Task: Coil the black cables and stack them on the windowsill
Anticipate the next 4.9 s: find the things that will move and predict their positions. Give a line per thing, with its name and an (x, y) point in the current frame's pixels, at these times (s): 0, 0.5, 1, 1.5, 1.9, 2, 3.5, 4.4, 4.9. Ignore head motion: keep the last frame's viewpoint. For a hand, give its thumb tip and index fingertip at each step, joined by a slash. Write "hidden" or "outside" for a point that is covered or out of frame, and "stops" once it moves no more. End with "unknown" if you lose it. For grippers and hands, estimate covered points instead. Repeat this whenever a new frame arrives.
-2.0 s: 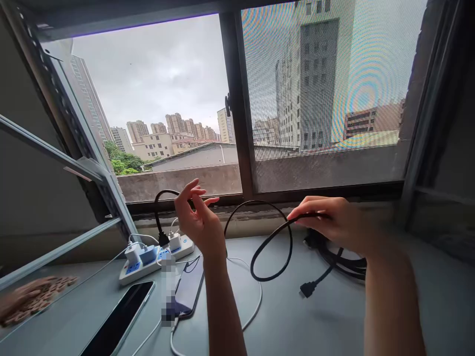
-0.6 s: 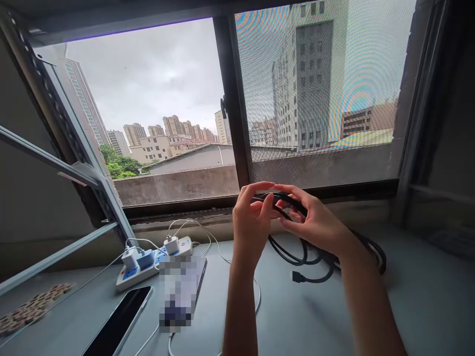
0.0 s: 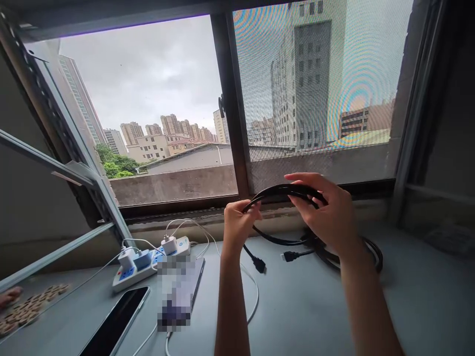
short black HDMI cable: (284, 218) (271, 213) (279, 201) (275, 195) (282, 222) (282, 222) (274, 205) (274, 212) (276, 220)
left hand: (263, 199)/(262, 218) (245, 191)/(238, 218) (253, 192)/(244, 213) (249, 189)/(249, 214) (259, 189)/(255, 215) (259, 189)/(256, 214) (273, 212)/(281, 215) (247, 201)/(253, 210) (253, 194)/(256, 210)
right hand: (291, 196)/(284, 180) (274, 192)/(276, 183) (295, 183)/(290, 176) (290, 185)/(289, 179) (278, 199)/(278, 177) (279, 199)/(276, 180) (276, 203)/(277, 187) (286, 184)/(282, 176) (278, 190)/(272, 188)

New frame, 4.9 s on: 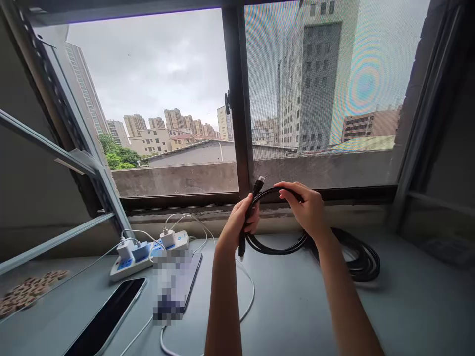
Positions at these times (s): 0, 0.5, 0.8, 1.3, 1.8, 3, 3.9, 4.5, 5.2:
short black HDMI cable: (276, 220) (277, 220) (278, 222) (276, 225) (273, 227) (270, 217) (279, 218) (283, 218) (286, 222)
left hand: (254, 192)/(256, 208) (259, 189)/(260, 188) (263, 190)/(266, 205) (267, 193)/(260, 210) (264, 191)/(254, 210) (254, 195)/(239, 227) (265, 192)/(248, 225) (262, 186)/(268, 215) (265, 190)/(247, 224)
right hand: (280, 190)/(274, 187) (279, 190)/(275, 185) (279, 190)/(277, 181) (274, 190)/(276, 179) (266, 202)/(266, 192) (277, 190)/(281, 185) (281, 189)/(294, 183) (294, 183)/(308, 173) (288, 189)/(296, 186)

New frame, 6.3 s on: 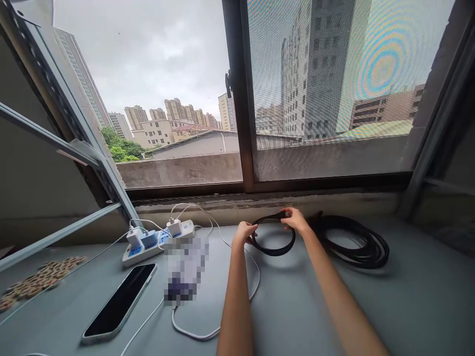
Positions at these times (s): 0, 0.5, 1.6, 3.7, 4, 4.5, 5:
long black HDMI cable: (350, 240) (350, 240) (350, 240) (349, 236) (349, 236) (344, 234) (342, 230)
left hand: (260, 226)/(258, 229) (249, 219)/(247, 222) (247, 199)/(246, 208) (250, 197)/(250, 205) stops
right hand: (278, 214)/(279, 213) (276, 217)/(278, 216) (319, 223)/(320, 224) (316, 217)/(318, 217) (313, 217)/(315, 218) (343, 215)/(352, 212) (348, 214)/(350, 214)

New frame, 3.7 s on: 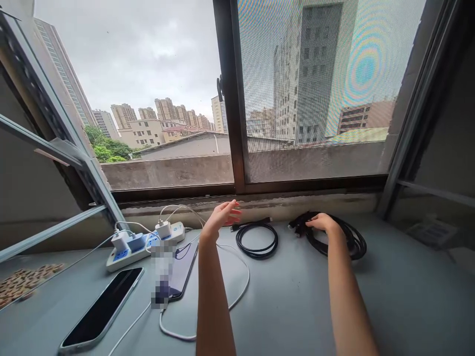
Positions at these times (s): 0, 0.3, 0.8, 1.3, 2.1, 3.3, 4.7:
long black HDMI cable: (334, 235) (333, 235) (329, 233) (327, 229) (322, 225) (308, 258) (314, 249)
left hand: (240, 198)/(241, 206) (240, 198)/(242, 206) (239, 197)/(240, 205) (240, 197)/(241, 204) (277, 196)/(275, 200) (288, 187)/(287, 200) (270, 171)/(283, 182)
right hand: (304, 218)/(306, 218) (301, 218)/(303, 218) (328, 216)/(337, 212) (333, 214)/(335, 214) (293, 177)/(288, 178) (267, 231)/(268, 233) (315, 194)/(313, 204)

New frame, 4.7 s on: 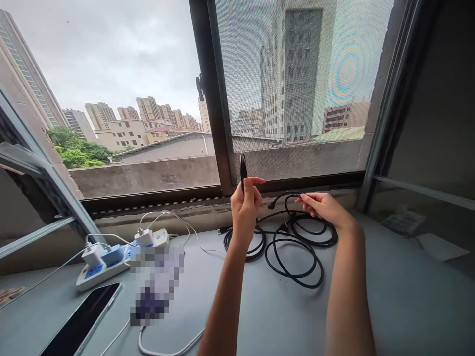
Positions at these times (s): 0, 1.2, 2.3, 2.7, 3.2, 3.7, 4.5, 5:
long black HDMI cable: (297, 252) (306, 264) (305, 255) (306, 256) (305, 268) (305, 268) (317, 267) (319, 254)
left hand: (251, 176)/(265, 186) (298, 189)/(306, 217) (253, 175)/(270, 188) (283, 190)/(282, 197) (289, 198)/(287, 215) (291, 189)/(302, 204) (311, 214)/(309, 231) (277, 188)/(276, 197)
right hand: (299, 195)/(298, 204) (296, 179)/(297, 191) (337, 178)/(330, 189) (308, 172)/(304, 176) (284, 200)/(287, 189) (275, 253)/(271, 248) (294, 204)/(296, 214) (337, 180)/(328, 195)

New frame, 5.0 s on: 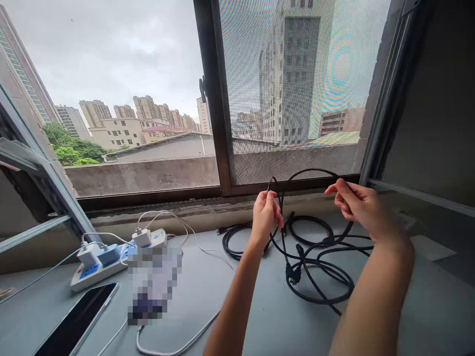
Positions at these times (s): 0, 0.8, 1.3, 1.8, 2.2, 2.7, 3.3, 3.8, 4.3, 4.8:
long black HDMI cable: (318, 252) (323, 254) (335, 279) (341, 281) (343, 281) (331, 262) (306, 270) (295, 272) (298, 271) (294, 276)
left hand: (277, 189)/(276, 197) (285, 206)/(289, 210) (299, 205)/(293, 221) (299, 213)/(290, 235) (298, 211)/(296, 223) (293, 184)/(297, 192) (284, 175)/(293, 172) (252, 172)/(268, 159) (241, 173)/(258, 153) (269, 184)/(270, 167)
right hand: (335, 182)/(327, 196) (354, 182)/(344, 185) (338, 193)/(347, 182) (319, 228)/(332, 235) (334, 218)/(326, 211) (334, 207)/(329, 204) (324, 184)/(317, 181) (340, 202)/(336, 200) (364, 192)/(355, 188) (295, 222)/(289, 225)

